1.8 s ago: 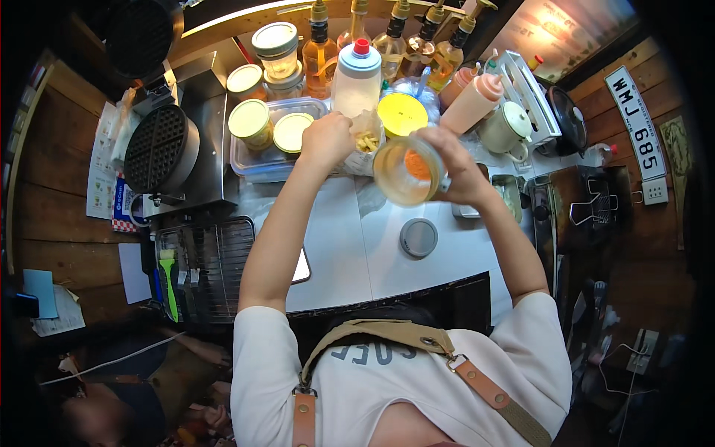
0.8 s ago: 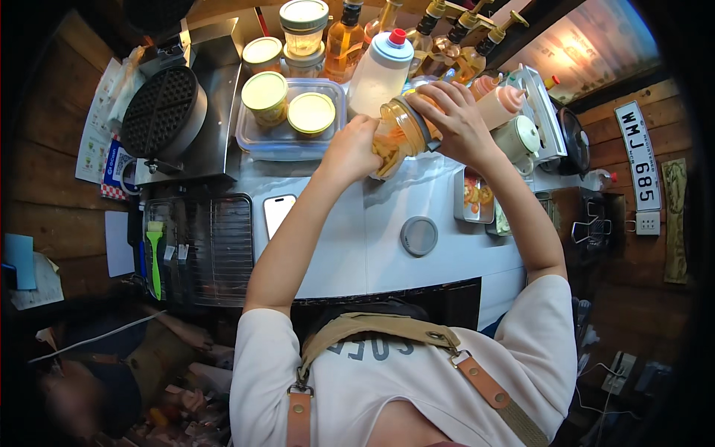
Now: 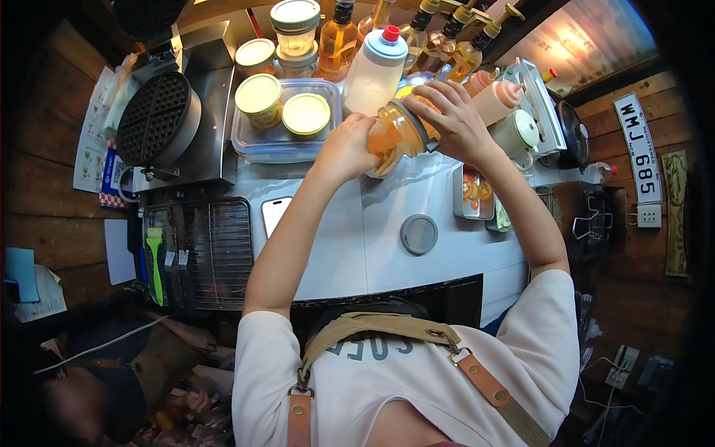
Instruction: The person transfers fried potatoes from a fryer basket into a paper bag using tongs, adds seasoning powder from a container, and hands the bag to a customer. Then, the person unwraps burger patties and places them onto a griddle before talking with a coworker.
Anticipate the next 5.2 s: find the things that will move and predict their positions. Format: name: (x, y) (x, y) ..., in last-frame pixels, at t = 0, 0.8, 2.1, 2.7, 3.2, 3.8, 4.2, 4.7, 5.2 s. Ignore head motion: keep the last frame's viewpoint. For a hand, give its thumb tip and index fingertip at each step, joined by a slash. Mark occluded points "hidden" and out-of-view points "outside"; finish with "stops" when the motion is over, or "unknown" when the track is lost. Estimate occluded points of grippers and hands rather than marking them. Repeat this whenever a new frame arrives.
glass jar of orange seasoning powder: (404, 127) (428, 143) (426, 183) stops
paper bag of fries: (381, 153) (377, 151) (370, 174) (387, 146) (416, 179) stops
flat pack of clear plastic bags: hidden hidden hidden hidden hidden (436, 353) (416, 365) (409, 369) (411, 362)
left hand: (369, 150)/(372, 117) (362, 154)/(366, 120) (330, 168)/(330, 162) (352, 116)/(354, 104) (335, 107)/(350, 69) (411, 366)/(419, 364) (384, 361)/(387, 352) (388, 354)/(384, 343) (391, 353)/(385, 348)
right hand: (436, 123)/(405, 97) (425, 171)/(441, 116) (390, 185)/(395, 178) (430, 169)/(431, 144) (410, 344)/(409, 340) (417, 338)/(413, 339) (397, 360)/(394, 357) (389, 369)/(388, 369) (398, 368)/(398, 367)

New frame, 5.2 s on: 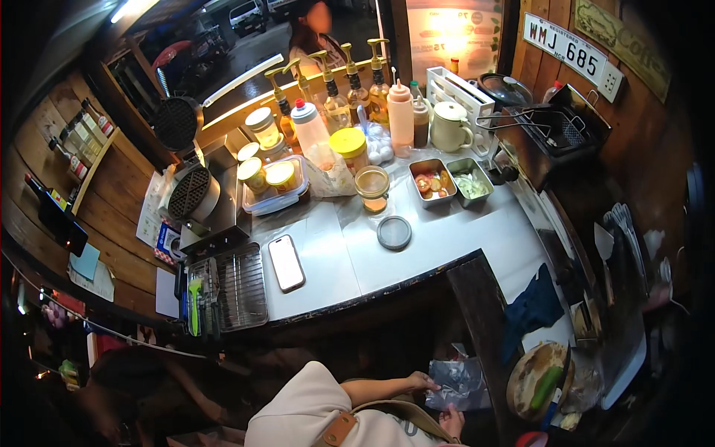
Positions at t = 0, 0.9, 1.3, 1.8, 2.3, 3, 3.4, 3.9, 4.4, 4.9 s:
glass jar of orange seasoning powder: (373, 188) (373, 188) (373, 188) (373, 188) (373, 188) (373, 188) (373, 188) (375, 191) (336, 211) (324, 214)
round gray jar lid: (393, 232) (393, 232) (393, 232) (393, 232) (393, 232) (393, 232) (393, 232) (403, 246) (355, 214) (346, 213)
paper bag of fries: (330, 173) (330, 173) (337, 171) (315, 135) (316, 42) (322, 26) hidden hidden hidden hidden
left hand: (439, 386)/(433, 383) (380, 282)/(384, 269) (330, 213)/(326, 205) (307, 164)/(335, 156) (314, 72)/(339, 72) (289, 170)/(304, 165) (363, 215)/(348, 190) (393, 209)/(375, 183) (352, 237)/(340, 201) (342, 238)/(327, 198)
right hand: (455, 402)/(454, 402) (429, 399)/(437, 394) (360, 165)/(353, 157) (329, 112)/(330, 110) (321, 16)/(325, 14) outside (400, 248)/(389, 222) (411, 264)/(390, 240) (370, 231)/(336, 209) (352, 233)/(326, 203)

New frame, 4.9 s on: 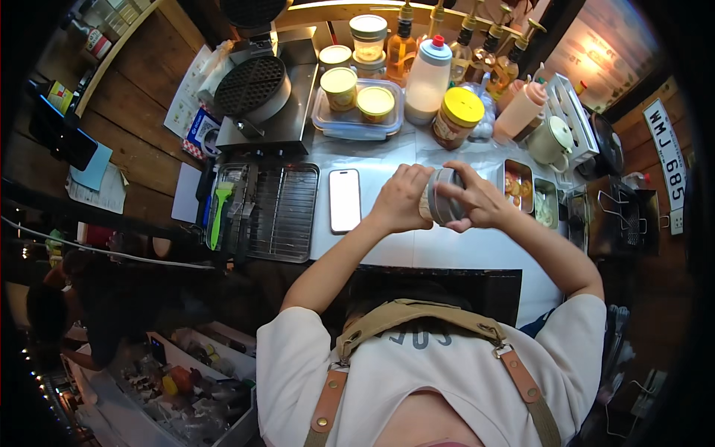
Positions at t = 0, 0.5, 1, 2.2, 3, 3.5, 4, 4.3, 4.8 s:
glass jar of orange seasoning powder: (436, 197) (371, 120) (324, 31) hidden hidden hidden hidden hidden hidden
round gray jar lid: (448, 197) (391, 122) (320, 22) hidden hidden hidden hidden hidden hidden
raw burger patty portion: hidden hidden hidden hidden hidden hidden (540, 428) (544, 426) (551, 415)
left hand: (428, 214)/(433, 167) (386, 136)/(370, 94) (291, 139)/(253, 102) (429, 187)/(438, 170) (524, 414)/(528, 416) (528, 407)/(529, 415) (531, 425)/(548, 419) (536, 431)/(550, 425) (541, 419)/(560, 416)
right hand: (447, 222)/(436, 179) (382, 145)/(387, 88) (317, 33)/(311, 8) (515, 407)/(531, 412) (522, 423)/(521, 425) (525, 414)/(527, 416) (541, 441)/(542, 435) (542, 438)/(546, 435) (494, 395)/(510, 401)

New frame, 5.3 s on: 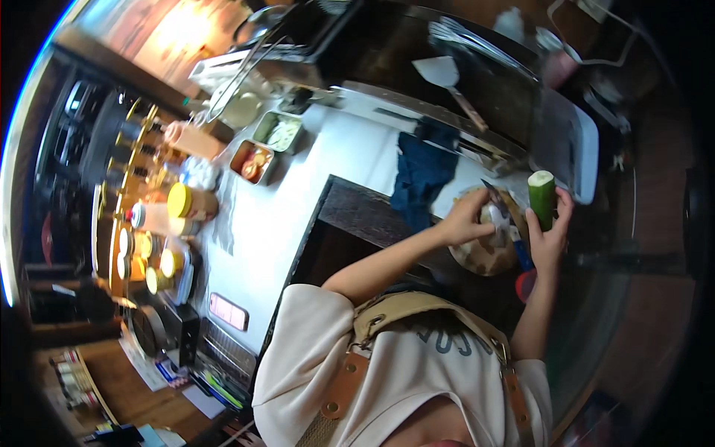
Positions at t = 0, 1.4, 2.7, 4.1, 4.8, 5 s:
cut green cucumber: (542, 199) (288, 127) stops
knife with blue and white handle: (512, 229) (512, 229) (484, 255) (514, 260) (508, 260) (507, 259)
raw burger patty portion: (492, 215) (464, 204) (477, 217) stops
left hand: (493, 225)/(493, 200) (461, 216)/(471, 194) (478, 228)/(484, 206) (435, 329)/(444, 338) (434, 332)/(443, 339) (433, 330)/(444, 334)
right hand: (533, 207)/(555, 184) (491, 237)/(493, 223) (478, 275)/(491, 260) (508, 282)/(518, 272) (503, 284)/(513, 273) (501, 283)/(511, 272)

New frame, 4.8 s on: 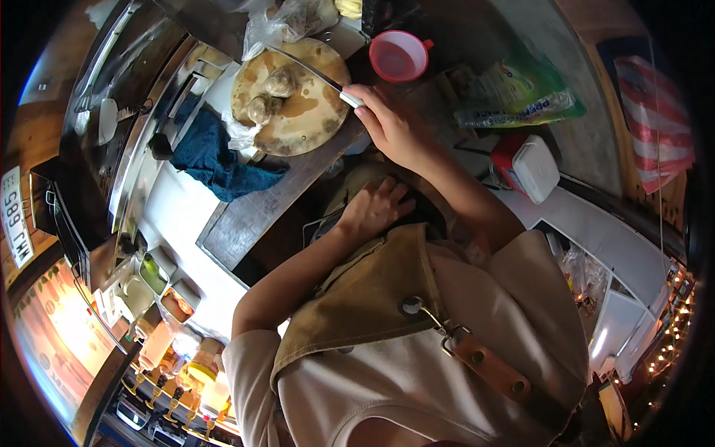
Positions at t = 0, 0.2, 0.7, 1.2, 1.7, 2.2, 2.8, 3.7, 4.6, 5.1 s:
knife with blue and white handle: (333, 86) (331, 88) (331, 91) (335, 87) (329, 85) (319, 100) (304, 119) (291, 106) (308, 73) (355, 105)
raw burger patty portion: (261, 108) (261, 108) (261, 108) (261, 108) (261, 108) (261, 108) (260, 110) (267, 108) (270, 94) (285, 87)
left hand: (393, 208)/(411, 200) (391, 208)/(405, 195) (378, 204)/(382, 191) (377, 201)/(381, 191) (373, 203)/(379, 189) (371, 198)/(371, 187) (277, 111)/(250, 100) (279, 112)/(257, 98) (275, 95)/(267, 90) (264, 92)/(264, 87)
right hand: (360, 108)/(351, 88) (358, 111)/(349, 91) (358, 113)/(349, 92) (359, 108)/(351, 89) (357, 108)/(348, 89) (353, 118)/(340, 95) (344, 133)/(326, 114) (330, 115)/(305, 95) (343, 96)/(328, 74) (292, 98)/(272, 73)

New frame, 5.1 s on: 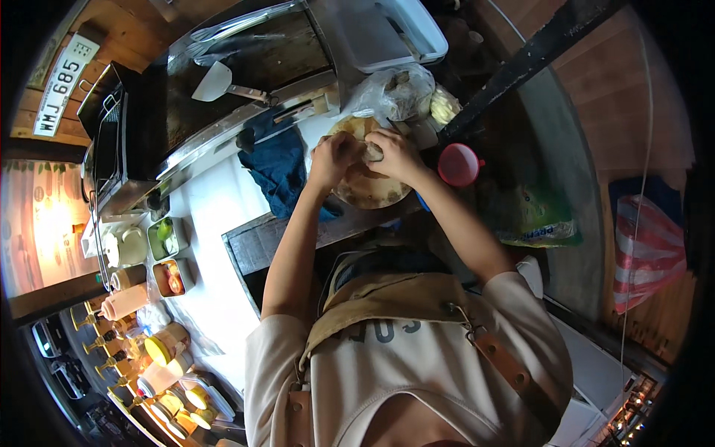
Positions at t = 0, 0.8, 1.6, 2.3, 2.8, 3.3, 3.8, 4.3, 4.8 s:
raw burger patty portion: (370, 151) (393, 145) (292, 117) (162, 100) (165, 106) hidden hidden hidden hidden
metal tongs: (240, 27) (240, 27) (240, 27) (240, 27) (226, 45) hidden hidden hidden hidden
left hand: (353, 146)/(353, 142) (368, 153)/(367, 137) (264, 128)/(264, 125) (151, 87)/(150, 89) (157, 88)/(161, 89) (203, 86)/(204, 83) (361, 164)/(360, 159) (387, 208)/(386, 201) (400, 231)/(398, 224)
right hand: (371, 162)/(366, 135) (389, 155)/(395, 127) (319, 121)/(302, 88) (285, 3)/outside (281, 38)/(281, 33) (294, 77)/(296, 77) (266, 87)/(284, 74) (343, 242)/(351, 228) (428, 309)/(434, 303)

